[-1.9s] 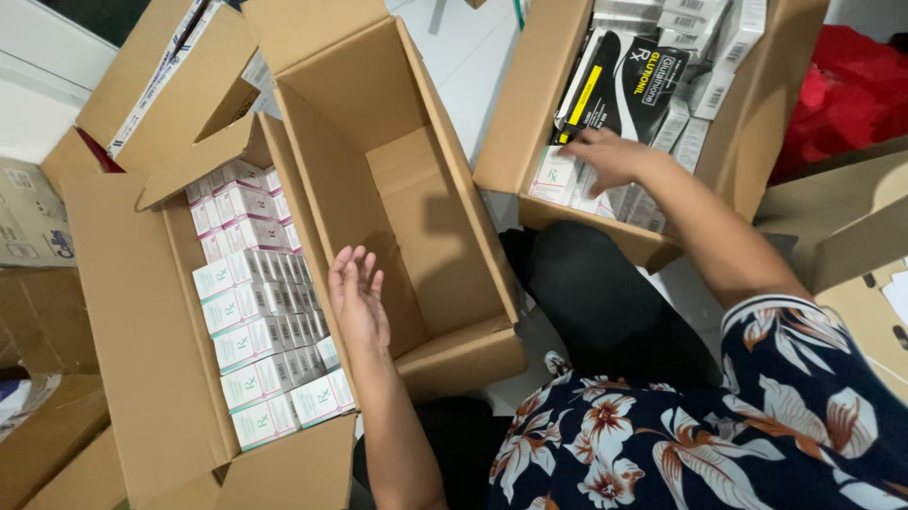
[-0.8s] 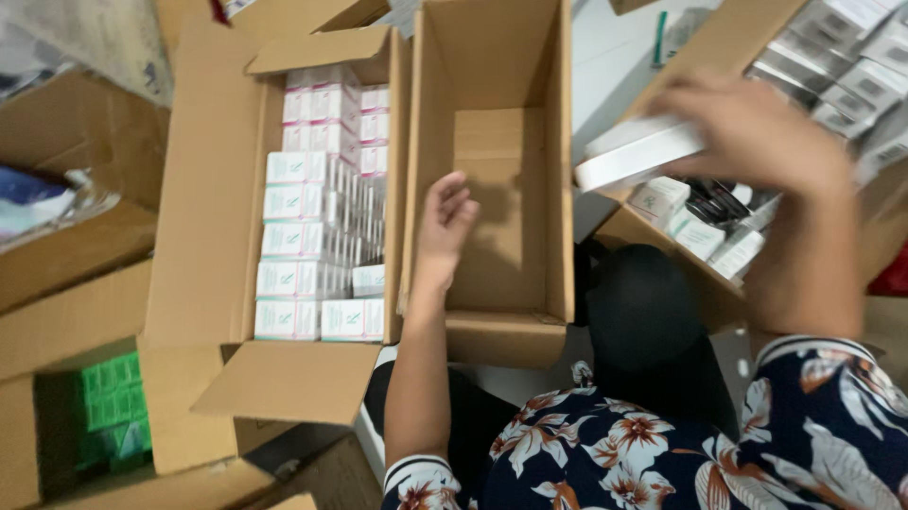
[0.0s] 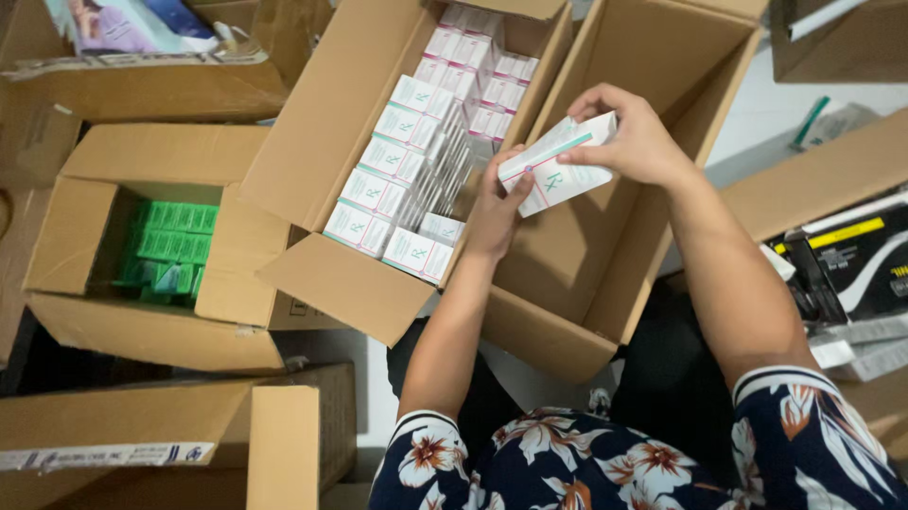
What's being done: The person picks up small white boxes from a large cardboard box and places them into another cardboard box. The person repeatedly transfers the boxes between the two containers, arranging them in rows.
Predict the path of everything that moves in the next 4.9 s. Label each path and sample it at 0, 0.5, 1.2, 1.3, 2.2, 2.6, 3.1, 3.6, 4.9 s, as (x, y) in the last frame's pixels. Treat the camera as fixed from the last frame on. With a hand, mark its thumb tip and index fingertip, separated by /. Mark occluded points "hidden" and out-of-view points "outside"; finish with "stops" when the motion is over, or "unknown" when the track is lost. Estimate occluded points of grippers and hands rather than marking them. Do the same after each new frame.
pair of white and teal Rx boxes: (559, 164) (522, 155) (524, 140) (526, 140) (507, 139) (516, 139) (532, 125) (557, 125) (541, 133)
left hand: (528, 177)/(520, 152) (483, 154)/(502, 140) (486, 132)/(512, 115) (488, 131)/(513, 116) (472, 136)/(504, 117) (473, 129)/(510, 118) (480, 129)/(530, 119) (515, 133)/(523, 124) (561, 164)/(515, 118)
right hand: (565, 161)/(574, 117) (577, 102)/(558, 95) (563, 96)/(566, 89) (564, 96)/(570, 92) (528, 128)/(529, 99) (549, 148)/(543, 92) (565, 122)/(544, 62) (570, 109)/(559, 57) (558, 88)/(562, 82)

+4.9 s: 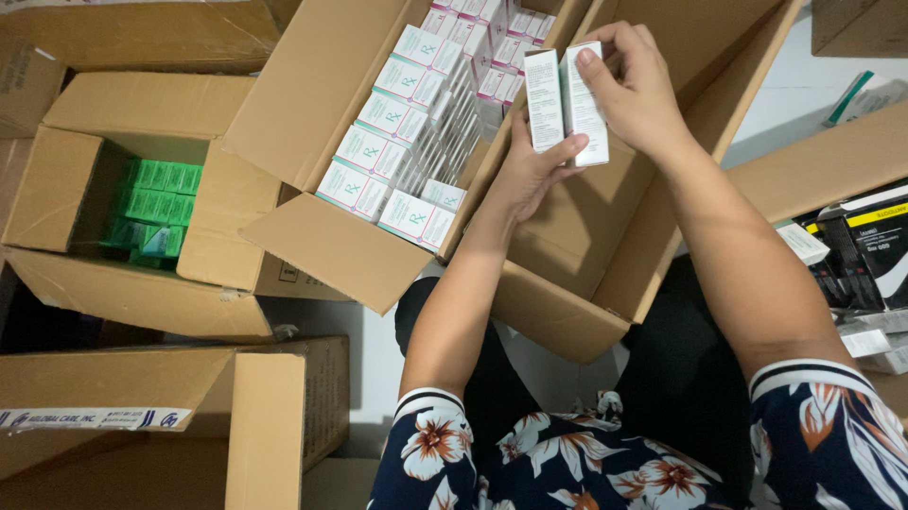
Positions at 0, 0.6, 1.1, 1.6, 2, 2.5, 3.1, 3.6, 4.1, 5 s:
pair of white and teal Rx boxes: (566, 105) (524, 97) (476, 105) (417, 160) (442, 186) (431, 199) stops
white and teal Rx box: (803, 244) (803, 244) (803, 244) (803, 244) (803, 244) (803, 244) (803, 244) (803, 244) (885, 201) (660, 147)
left hand: (581, 141)/(532, 90) (560, 136)/(488, 90) (410, 112)/(368, 99) (323, 126)/(311, 119) (325, 130)/(321, 119) (354, 127)/(343, 114) (610, 142)/(613, 130) (601, 162)/(603, 150) (632, 179)/(629, 164) (657, 163)/(643, 143)
right hand: (583, 56)/(587, 49) (555, 84)/(560, 47) (503, 110)/(504, 62) (437, 170)/(429, 159) (460, 195)/(458, 190) (453, 187)/(433, 151) (762, 175)/(769, 144) (786, 222)/(797, 209) (875, 206)/outside outside

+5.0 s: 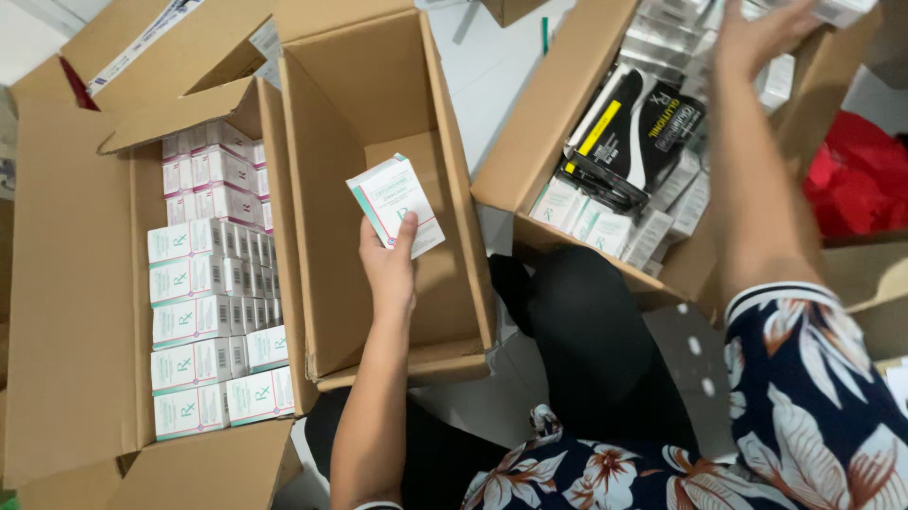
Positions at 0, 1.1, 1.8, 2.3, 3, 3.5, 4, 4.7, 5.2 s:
white and teal Rx box: (396, 207) (365, 215) (369, 236) (360, 236) (354, 236) (342, 244) (329, 216) (354, 219) (356, 219)
white and teal Rx box: (843, 10) (360, 183) (300, 229) (284, 230) (345, 245) (331, 280) (362, 223) (343, 247) (346, 243)
left hand: (409, 214)/(394, 202) (350, 213)/(343, 186) (336, 227)/(347, 205) (336, 229)/(336, 191) (325, 220)/(356, 185) (316, 225)/(358, 191) (325, 217)/(315, 198) (353, 209)/(350, 186) (352, 211)/(350, 187)
right hand: outside (399, 193)/(390, 153) (389, 233)/(387, 202) (407, 207)/(391, 189) (406, 220)/(389, 179) (408, 242)/(380, 187) (414, 212)/(408, 148) (411, 205)/(382, 173) (411, 203)/(383, 172)

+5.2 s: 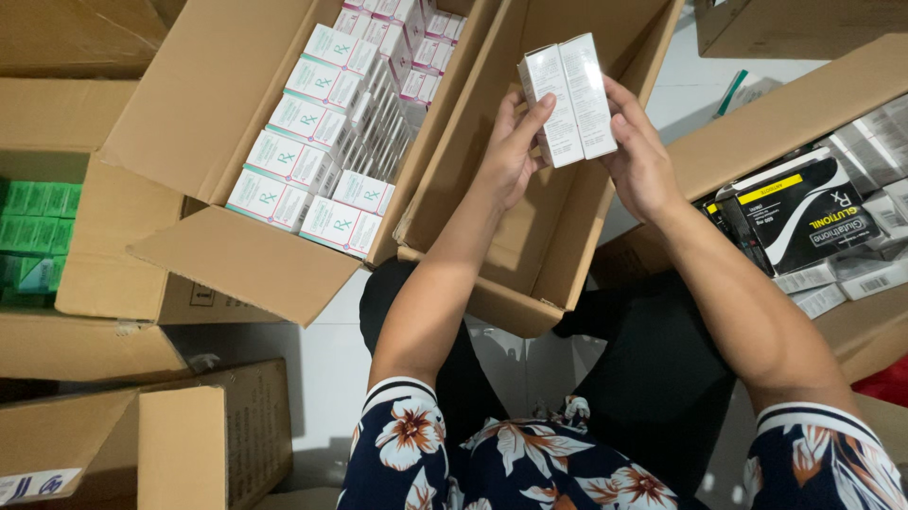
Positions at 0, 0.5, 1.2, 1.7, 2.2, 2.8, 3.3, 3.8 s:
white and teal Rx box: (550, 108) (521, 142) (429, 139) (359, 142) (365, 177) hidden hidden hidden
white and teal Rx box: (589, 96) (543, 142) (470, 117) (333, 104) (343, 159) (367, 166) (367, 177) (367, 177)
left hand: (546, 101)/(532, 90) (535, 125)/(514, 87) (418, 141)/(446, 124) (264, 128)/(266, 107) (219, 146)/(240, 127) (242, 148)/(255, 127) (345, 112)/(340, 90) (542, 152)/(534, 122)
right hand: (617, 117)/(598, 79) (573, 138)/(564, 103) (524, 107)/(502, 107) (366, 100)/(362, 82) (352, 159)/(356, 148) (375, 165)/(381, 139) (537, 87)/(537, 16) outside

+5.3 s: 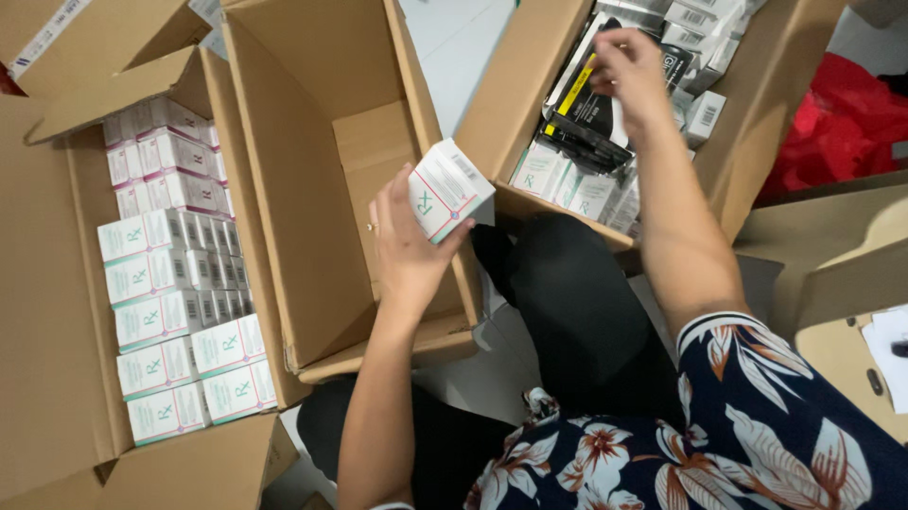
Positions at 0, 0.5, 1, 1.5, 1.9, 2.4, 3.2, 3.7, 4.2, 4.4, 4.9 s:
white and teal Rx box: (448, 190) (419, 178) (348, 166) (235, 230) (222, 243) (217, 230) (250, 237) (272, 224) (271, 228) (277, 227) (270, 246)
white and teal Rx box: (704, 116) (627, 87) (524, 48) (246, 192) (222, 195) (232, 174) (224, 231) (228, 230) (213, 247) (232, 220) (260, 236)
left hand: (469, 221)/(406, 163) (454, 209)/(385, 160) (365, 173)/(333, 157) (238, 235)/(231, 235) (206, 267)/(208, 229) (251, 250)/(175, 234) (192, 233)/(204, 210) (196, 256)/(229, 195) (196, 256)/(229, 193) (200, 257)/(239, 190) (189, 265)/(241, 192)
right hand: (599, 44)/(596, 37) (683, 110)/(687, 93) (584, 77)/(580, 21) (328, 201)/(322, 160) (301, 193)/(292, 133) (310, 164)/(302, 112) (301, 219)/(295, 179) (309, 257)/(297, 198) (301, 233)/(287, 201) (314, 168)/(297, 168) (313, 199)/(298, 210)

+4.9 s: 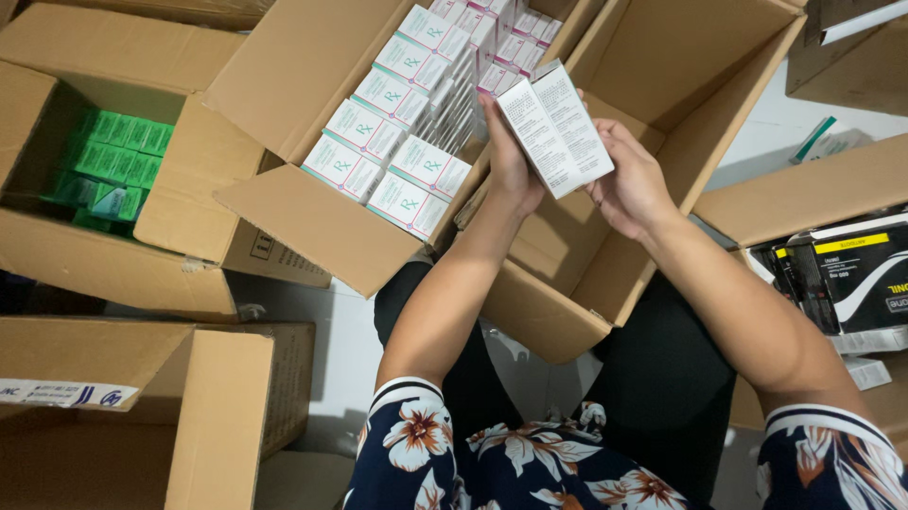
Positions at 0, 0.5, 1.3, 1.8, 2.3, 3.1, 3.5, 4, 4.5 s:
white and teal Rx box: (536, 137) (543, 141) (462, 87) (491, 131) hidden hidden hidden hidden hidden
white and teal Rx box: (573, 122) (576, 121) (490, 66) (472, 137) (463, 200) (469, 193) (458, 213) (471, 182) (466, 210)
left hand: (478, 98)/(559, 82) (486, 99)/(549, 86) (473, 125)/(448, 106) (457, 223)/(433, 187) (459, 238)/(435, 203) (458, 246)/(436, 212) stops
right hand: (603, 133)/(584, 130) (598, 130)/(583, 131) (485, 70)/(490, 68) (441, 126)/(462, 136) (428, 169)/(447, 170) (429, 159)/(446, 160) stops

